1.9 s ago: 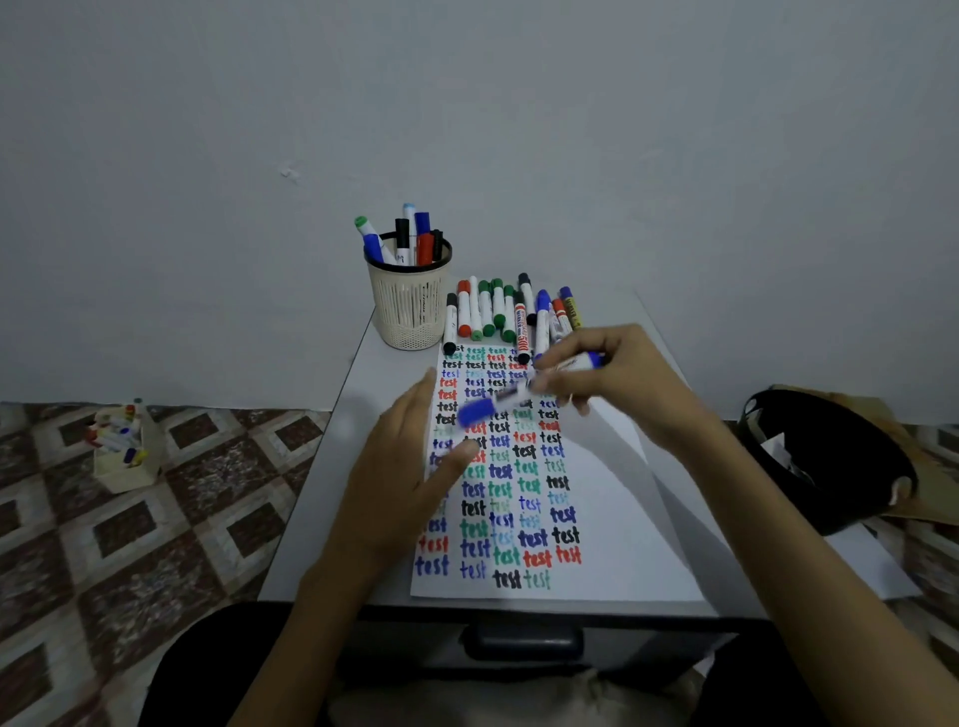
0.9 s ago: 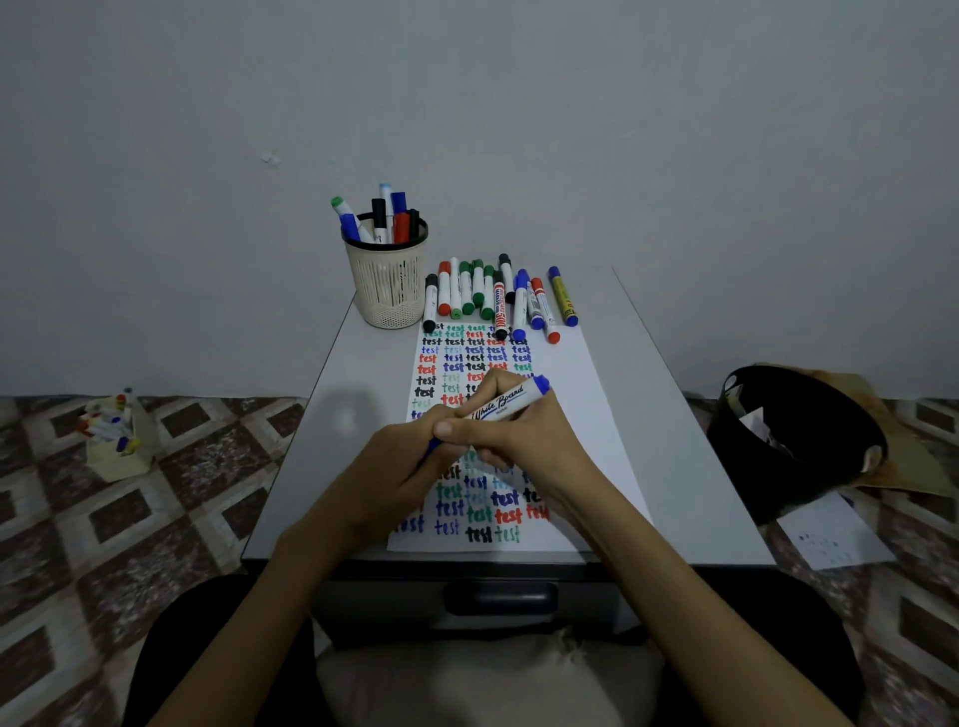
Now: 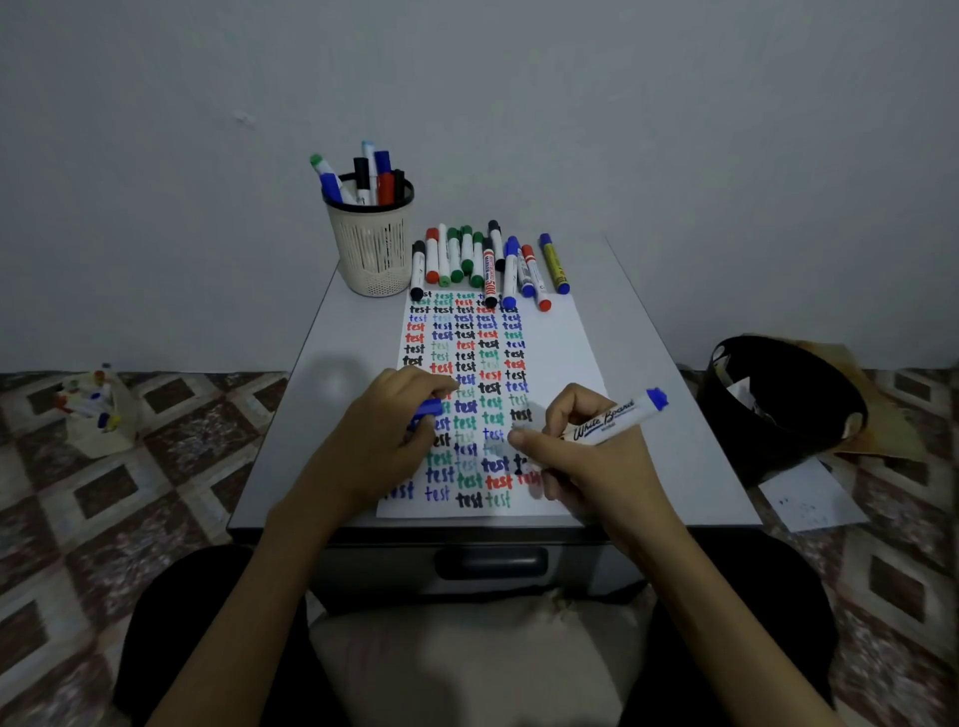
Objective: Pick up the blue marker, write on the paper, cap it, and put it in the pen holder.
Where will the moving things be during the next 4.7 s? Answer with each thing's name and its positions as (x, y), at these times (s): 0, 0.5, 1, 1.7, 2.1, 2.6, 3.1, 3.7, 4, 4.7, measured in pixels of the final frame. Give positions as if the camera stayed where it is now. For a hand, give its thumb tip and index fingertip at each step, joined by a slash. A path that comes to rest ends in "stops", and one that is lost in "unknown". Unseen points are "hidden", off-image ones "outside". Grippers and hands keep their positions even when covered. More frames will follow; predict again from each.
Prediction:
white whiteboard marker with blue ends: (602, 426) (594, 444) (589, 451) (593, 447) (600, 447) (602, 448) (620, 428) (496, 406) (477, 401) (432, 362)
left hand: (432, 414)/(455, 381) (429, 412)/(448, 394) (430, 413)/(448, 393) (430, 410)/(447, 394) (430, 411)/(448, 393) (431, 412)/(448, 392) (434, 389)/(446, 354) (442, 408)/(452, 382) (427, 398)/(439, 380) (404, 369)/(396, 333)
right hand: (517, 431)/(555, 442) (522, 458)/(560, 463) (522, 464)/(553, 466) (525, 467)/(561, 472) (530, 464)/(568, 470) (539, 458)/(571, 467) (548, 414)/(579, 415) (500, 409)/(499, 396) (474, 405)/(463, 394) (427, 367)/(419, 351)

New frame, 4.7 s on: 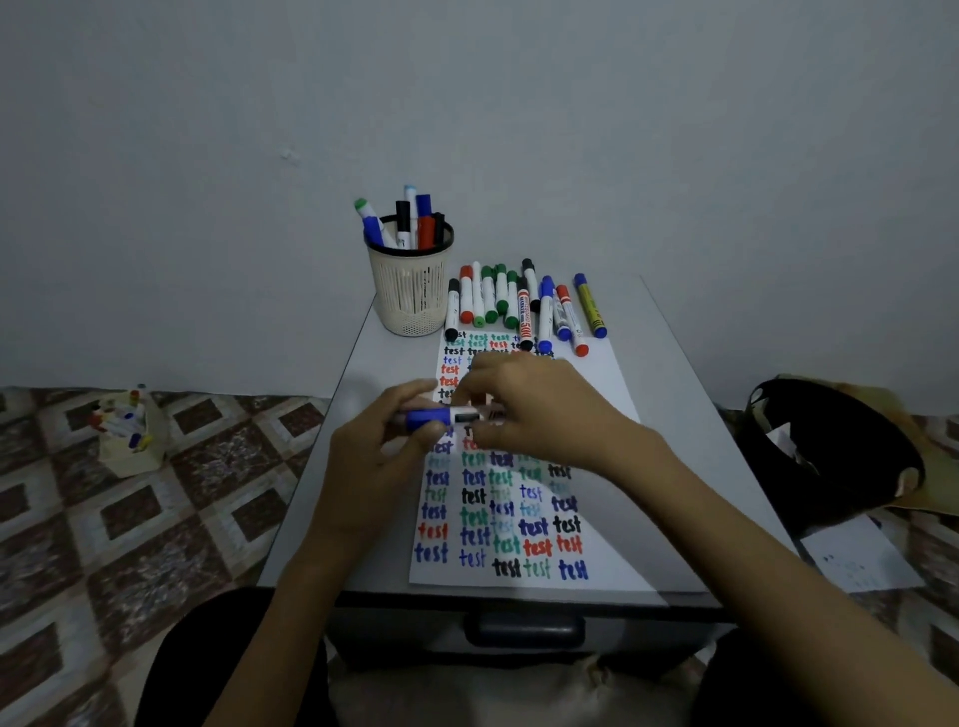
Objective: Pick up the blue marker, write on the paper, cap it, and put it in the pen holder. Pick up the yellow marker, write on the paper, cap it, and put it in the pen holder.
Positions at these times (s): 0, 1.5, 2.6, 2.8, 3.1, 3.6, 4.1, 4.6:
white whiteboard marker with blue ends: (470, 415) (444, 232) stops
yellow marker with blue ends: (590, 306) (600, 295) (556, 272) (562, 371) (557, 384) (584, 380) (675, 320) (624, 302)
left hand: (442, 423)/(434, 383) (479, 453)/(453, 386) (483, 457)/(453, 388) (491, 440)/(458, 369) (524, 425)/(535, 435) (547, 416)/(562, 429) (512, 434)/(509, 404) (500, 453)/(504, 422)
right hand: (465, 419)/(456, 402) (622, 307)/(623, 311) (581, 300)/(566, 292) (568, 337)/(557, 352) (517, 404)/(517, 404) (533, 400)/(540, 406) (637, 307)/(649, 319) (560, 311)/(587, 311)

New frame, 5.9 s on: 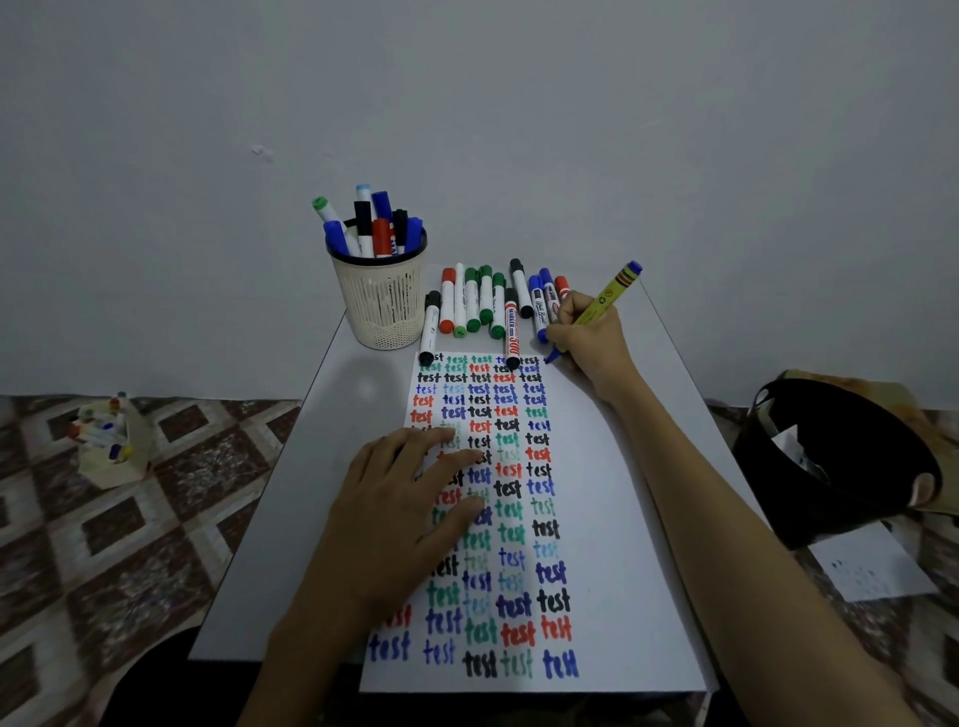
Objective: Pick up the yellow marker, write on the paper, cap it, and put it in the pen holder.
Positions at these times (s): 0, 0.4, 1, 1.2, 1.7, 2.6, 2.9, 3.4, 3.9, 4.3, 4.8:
yellow marker with blue ends: (595, 310) (597, 311) (600, 309) (602, 309) (604, 308) (539, 412) (532, 420) (528, 423) (494, 441) (493, 441) (486, 423)
left hand: (478, 492)/(481, 448) (476, 491)/(480, 447) (475, 491)/(479, 447) (475, 490)/(479, 447) (475, 491)/(479, 445) (421, 432)/(433, 404) (453, 436)/(459, 403) (458, 439)/(462, 410) (438, 438)/(436, 415) (440, 438)/(440, 414) (426, 419)/(425, 391)
right hand: (550, 340)/(569, 329) (555, 339)/(571, 327) (556, 334)/(573, 327) (557, 331)/(574, 325) (562, 330)/(577, 325) (532, 407)/(547, 394) (528, 414)/(546, 403) (523, 420)/(541, 407) (492, 454)/(491, 430) (493, 450)/(489, 438) (475, 428)/(480, 399)

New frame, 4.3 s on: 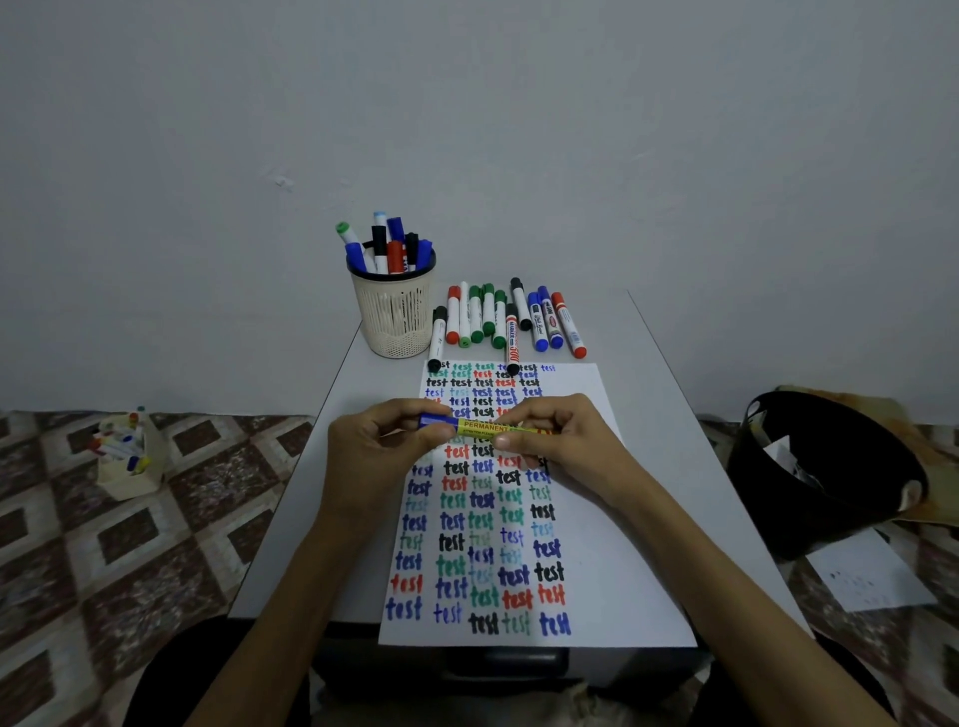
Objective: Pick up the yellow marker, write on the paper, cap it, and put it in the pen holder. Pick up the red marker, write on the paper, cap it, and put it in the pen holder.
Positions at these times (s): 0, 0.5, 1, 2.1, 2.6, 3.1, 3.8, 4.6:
yellow marker with blue ends: (494, 429) (488, 415) (457, 216) (389, 233) (397, 194) (398, 249) stops
white marker with red ends: (569, 325) (569, 325) (569, 325) (569, 325) (569, 325) (569, 325) (564, 314) (477, 384)
left hand: (447, 429)/(447, 408) (435, 413)/(434, 389) (441, 423)/(429, 389) (438, 421)/(429, 385) (438, 424)/(430, 387) (438, 424)/(430, 387) (439, 424)/(432, 388) (454, 416)/(467, 417)
right hand: (494, 440)/(491, 431) (478, 423)/(482, 398) (448, 231)/(487, 149) (364, 231)/(377, 236) (408, 237)/(423, 189) (400, 228)/(422, 211) (571, 318)/(583, 319) (450, 409)/(468, 394)

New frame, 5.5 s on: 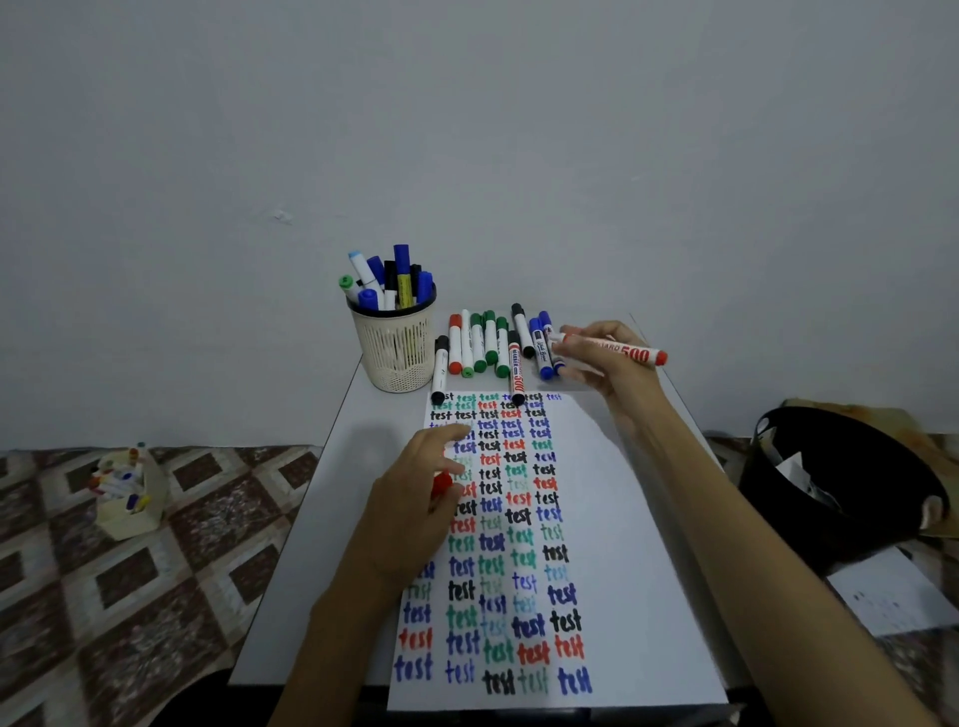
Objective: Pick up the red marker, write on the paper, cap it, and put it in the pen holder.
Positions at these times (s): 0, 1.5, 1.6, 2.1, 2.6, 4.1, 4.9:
white marker with red ends: (607, 348) (590, 349) (595, 350) (596, 349) (606, 348) (522, 423) (493, 458)
left hand: (459, 475)/(473, 426) (445, 472)/(474, 447) (445, 472)/(471, 450) (445, 471)/(466, 458) (449, 468)/(465, 458) (448, 452)/(451, 433) (439, 455)/(446, 442)
right hand: (563, 349)/(578, 339) (544, 383)/(562, 376) (545, 382)/(567, 375) (548, 375)/(569, 373) (550, 377)/(575, 372) (521, 415)/(532, 411) (488, 465)/(482, 455)

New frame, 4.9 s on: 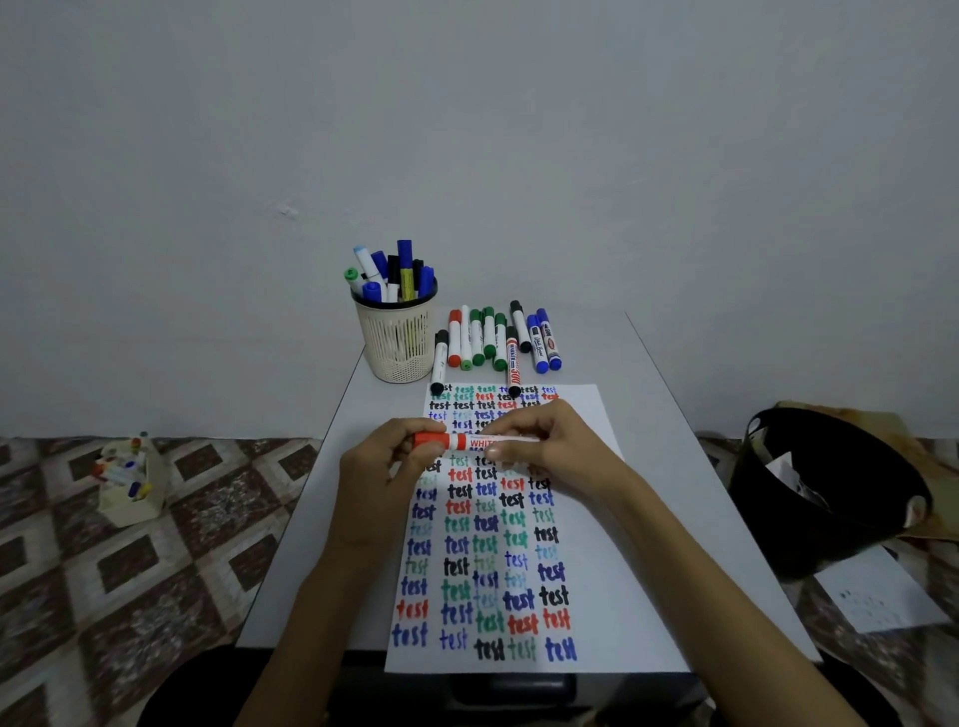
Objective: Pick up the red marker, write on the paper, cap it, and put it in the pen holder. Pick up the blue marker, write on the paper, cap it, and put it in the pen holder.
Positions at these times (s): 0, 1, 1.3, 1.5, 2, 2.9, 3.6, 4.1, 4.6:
white marker with red ends: (489, 442) (441, 218) (413, 251) (413, 272) (414, 280) stops
white labelled marker with blue ends: (548, 339) (548, 339) (548, 339) (548, 339) (558, 335) (487, 408) (623, 345) (591, 352) (588, 352)
left hand: (437, 439)/(444, 427) (442, 440)/(436, 407) (441, 447)/(437, 408) (443, 446)/(437, 407) (442, 448)/(437, 408) (465, 442)/(478, 443) (456, 450)/(460, 409) (463, 463)/(461, 443) (465, 465)/(465, 446)
right hand: (484, 451)/(478, 442) (435, 230)/(461, 157) (418, 265)/(409, 198) (420, 267)/(417, 245) (555, 351)/(550, 348) (459, 430)/(458, 426) (583, 339)/(590, 333) (548, 377)/(564, 371) (551, 381)/(561, 374)

